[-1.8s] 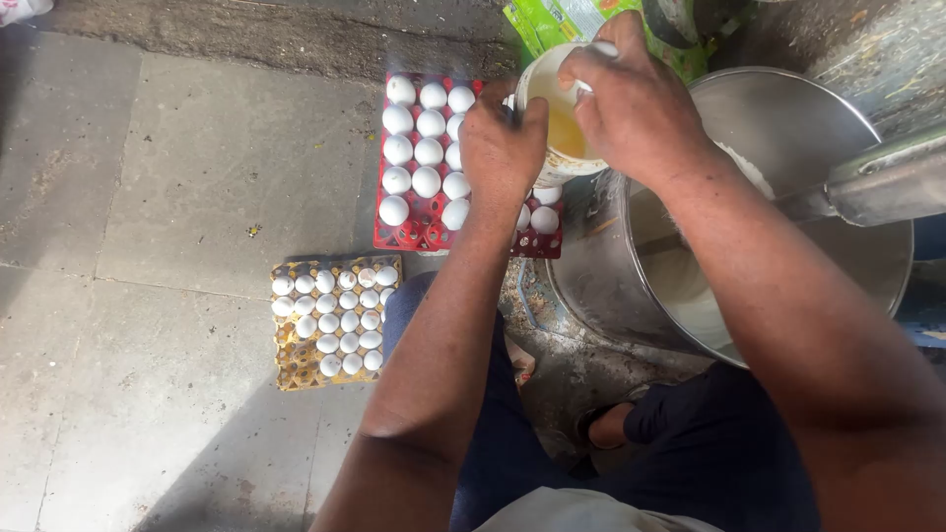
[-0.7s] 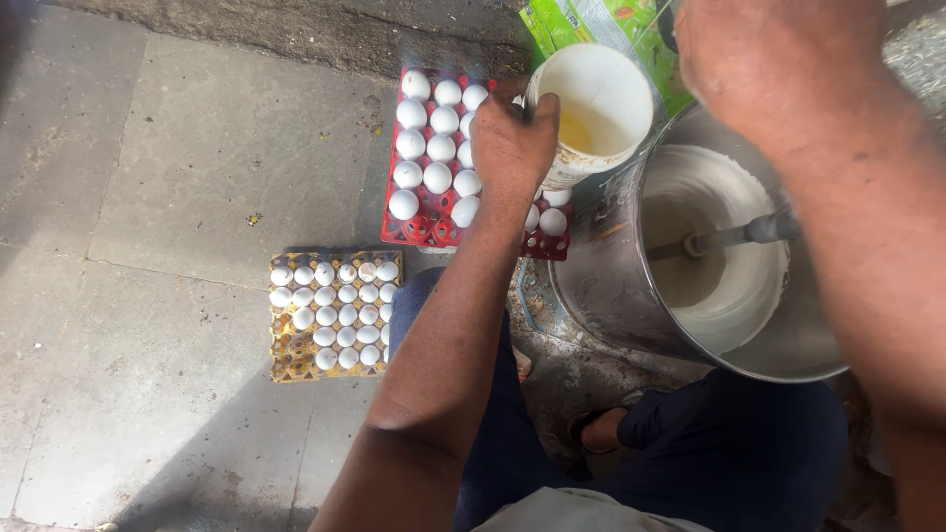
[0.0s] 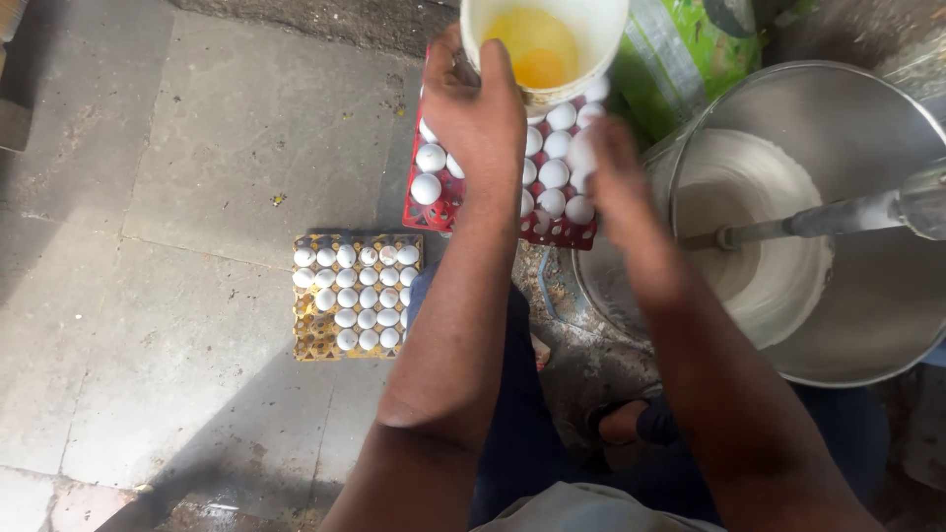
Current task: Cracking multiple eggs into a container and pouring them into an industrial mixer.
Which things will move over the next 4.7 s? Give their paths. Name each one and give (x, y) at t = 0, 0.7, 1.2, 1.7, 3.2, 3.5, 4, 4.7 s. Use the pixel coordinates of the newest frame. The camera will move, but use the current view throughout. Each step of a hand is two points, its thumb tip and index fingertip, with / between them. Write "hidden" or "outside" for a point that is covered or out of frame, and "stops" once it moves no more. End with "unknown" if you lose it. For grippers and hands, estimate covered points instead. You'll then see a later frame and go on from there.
white plastic container: (541, 41) (569, 33) (572, 36) (587, 29) (619, 97) (630, 102) (621, 111) (618, 104)
white egg: (585, 151) (457, 172) (455, 183) (454, 196) stops
white egg: (426, 188) (426, 188) (423, 181) (562, 164) (757, 101) (772, 86) (640, 60) (669, 16)
left hand: (491, 46)/(476, 25) (514, 47)/(493, 23) (518, 55)/(495, 29) (526, 51)/(504, 24) (593, 81)/(571, 66) (593, 86)/(569, 71) (600, 90)/(578, 72) (590, 85)/(567, 70)
right hand: (603, 129)/(588, 121) (438, 205)/(428, 163) (421, 205)/(405, 181) (533, 185)/(538, 157) (811, 72)/(785, 58) (776, 66)/(769, 45) (627, 101)/(617, 80) (679, 50)/(648, 10)

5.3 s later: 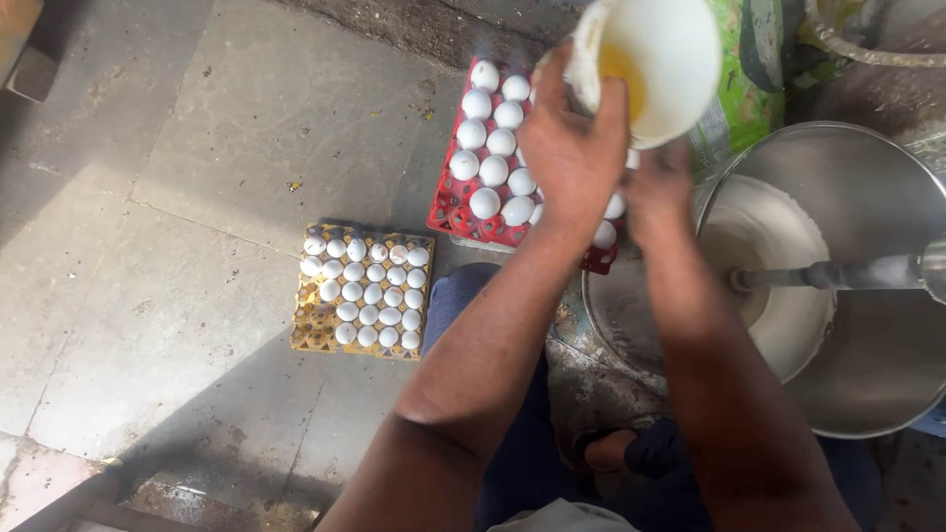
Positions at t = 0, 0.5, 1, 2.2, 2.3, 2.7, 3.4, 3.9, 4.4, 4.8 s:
white plastic container: (647, 66) (625, 61) (616, 59) (619, 69) (631, 77) (660, 104) (661, 118) (657, 120) (655, 122) (652, 109)
white egg: (633, 160) (466, 184) (454, 193) stops
white egg: (613, 205) (613, 205) (613, 205) (768, 177) (816, 172) (752, 164) (755, 89) (721, 61) (774, 16) (773, 139)
left hand: (611, 80)/(574, 54) (578, 82)/(546, 52) (570, 78)/(544, 53) (574, 74)/(553, 55) (587, 78)/(564, 60) (618, 94)/(587, 75) (630, 104)/(610, 86) (630, 104)/(612, 87) (625, 103)/(606, 86) (609, 91)/(583, 75)
right hand: (649, 130)/(651, 110) (463, 193)/(463, 164) (547, 188)/(553, 165) (815, 162)/(768, 154) (857, 159)/(819, 151) (747, 172)/(772, 135) (737, 91)/(729, 67) (697, 122)/(677, 73) (727, 73)/(712, 13) (814, 121)/(807, 97)

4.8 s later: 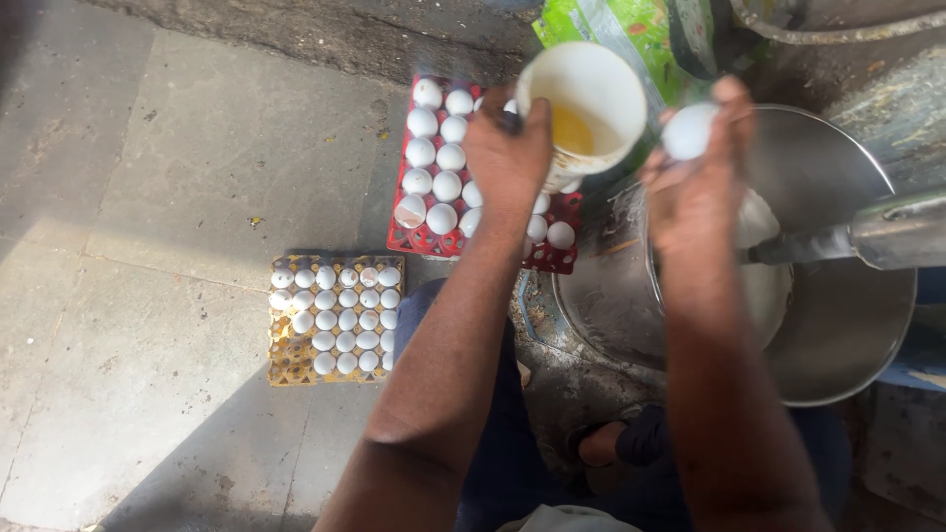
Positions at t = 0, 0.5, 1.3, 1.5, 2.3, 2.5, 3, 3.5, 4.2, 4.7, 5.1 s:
white plastic container: (581, 112) (545, 85) (544, 82) (536, 73) (595, 114) (595, 121) (593, 123) (592, 125) (561, 98) (559, 99) (593, 109)
white egg: (689, 132) (565, 203) stops
white egg: (567, 177) (567, 177) (592, 170) (595, 177) (726, 138) (700, 118) (642, 89) (651, 28) (656, 140) (572, 179) (576, 177)
left hand: (537, 99)/(513, 86) (499, 88)/(484, 78) (499, 87)/(483, 72) (494, 85)/(469, 72) (552, 104)/(527, 92) (554, 107)/(533, 93) (564, 110)/(540, 94) (561, 109)/(541, 96) (520, 97)/(499, 85) (512, 100)/(495, 90) (551, 111)/(531, 82)
right hand: (728, 110)/(722, 88) (556, 216)/(566, 186) (603, 170)/(608, 146) (619, 175)/(612, 158) (710, 139)/(722, 110) (740, 98)/(713, 84) (633, 85)/(612, 68) (652, 96)/(615, 58) (689, 119)/(688, 97) (558, 199)/(575, 166) (570, 338)/(558, 317)

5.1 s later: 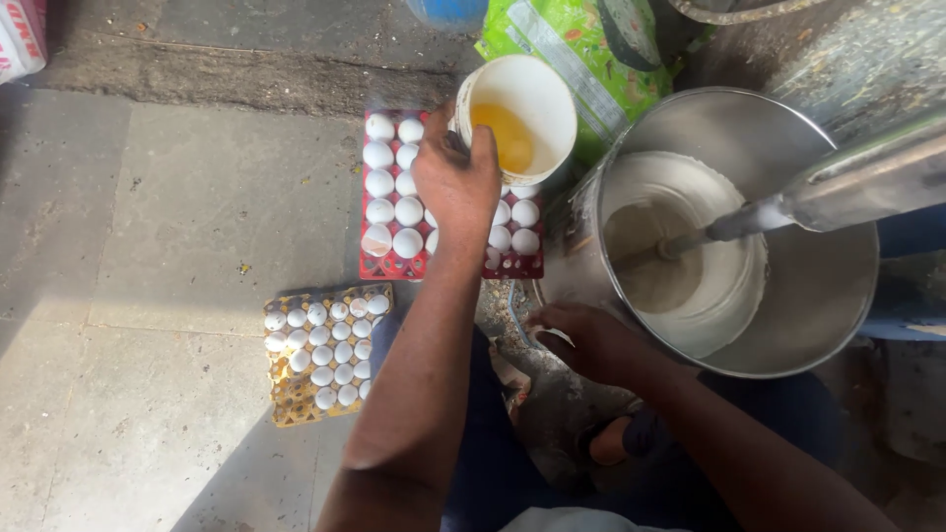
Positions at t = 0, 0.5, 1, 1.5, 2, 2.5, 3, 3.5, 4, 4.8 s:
white plastic container: (517, 120) (573, 146) (668, 172) (698, 186) (688, 194) (683, 193) (585, 120) (459, 86) (471, 88) (462, 83)
white egg: (525, 154) (525, 154) (525, 154) (525, 154) (525, 154) (525, 154) (525, 154) (525, 154) (536, 156) (574, 131)
left hand: (478, 127)/(457, 103) (568, 169)/(555, 119) (671, 245)/(701, 195) (694, 260)/(740, 226) (700, 268)/(734, 232) (700, 256)/(736, 226) (547, 119)/(534, 106) (414, 91)/(410, 84) stops
right hand: (538, 339)/(524, 320) (530, 348)/(520, 328) (534, 355)/(517, 327) (531, 352)/(518, 332) (532, 326)/(535, 319) (543, 328)/(539, 315) (523, 272)/(522, 252) (516, 192)/(519, 172) (528, 147)/(554, 143) (601, 127)/(602, 111)

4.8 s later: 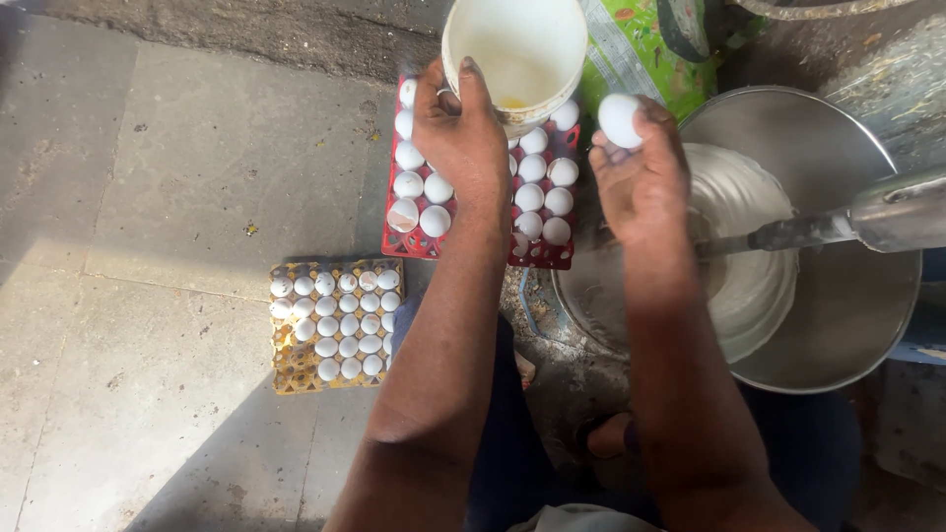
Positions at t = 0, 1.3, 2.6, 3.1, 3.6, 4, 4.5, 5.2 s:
white plastic container: (514, 56) (600, 130) (578, 111) (524, 60) (532, 65) (532, 61) (536, 67) (600, 112)
white egg: (622, 120) (667, 97) (617, 63) (625, 98) (568, 150) stops
white egg: (565, 114) (565, 114) (565, 114) (565, 114) (565, 114) (585, 100) (612, 81) (710, 147)
left hand: (467, 61)/(460, 50) (570, 111)/(547, 97) (547, 97)/(532, 89) (479, 79)/(463, 71) (483, 81)/(468, 70) (483, 82)/(466, 73) (488, 85)/(473, 72) (554, 105)/(537, 95)
right hand: (651, 117)/(651, 101) (681, 64)/(663, 50) (606, 107)/(582, 65) (615, 87)/(626, 75) (567, 144)/(585, 140) (583, 94)/(590, 86) (626, 58)/(627, 47) (708, 152)/(724, 112)

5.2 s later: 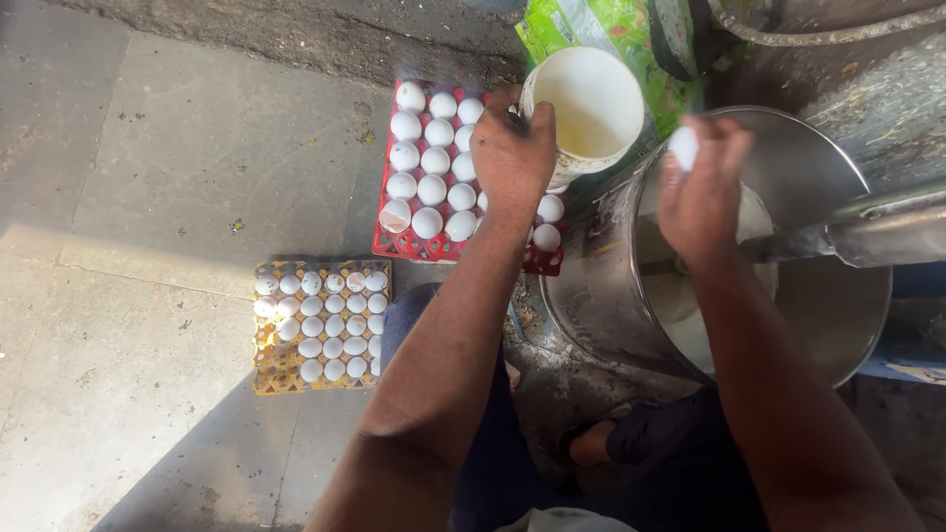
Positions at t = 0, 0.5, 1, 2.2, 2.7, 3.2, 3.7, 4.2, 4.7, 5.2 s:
white plastic container: (582, 112) (583, 122) (579, 123) (571, 118) (502, 66) (506, 64) (505, 67) (520, 72) (510, 70) (578, 95)
white egg: (683, 148) (673, 96) (610, 79) (596, 65) (598, 102) (563, 115) (562, 118) (561, 121) (560, 124) hidden
white egg: hidden hidden hidden hidden hidden hidden hidden hidden (611, 52) (602, 276)
left hand: (539, 104)/(522, 94) (547, 109)/(525, 98) (554, 110)/(533, 98) (545, 105)/(526, 97) (462, 81)/(447, 74) (458, 82)/(444, 75) (462, 83)/(447, 76) (476, 91)/(461, 81) (468, 86)/(454, 76) (534, 102)/(516, 81)
right hand: (683, 156)/(697, 117) (711, 69)/(679, 63) (598, 104)/(580, 84) (617, 107)/(576, 65) (626, 73)/(606, 82) (559, 123)/(575, 104) (551, 108)/(566, 91) (511, 105)/(515, 83) (629, 47)/(624, 42) (615, 297)/(590, 256)

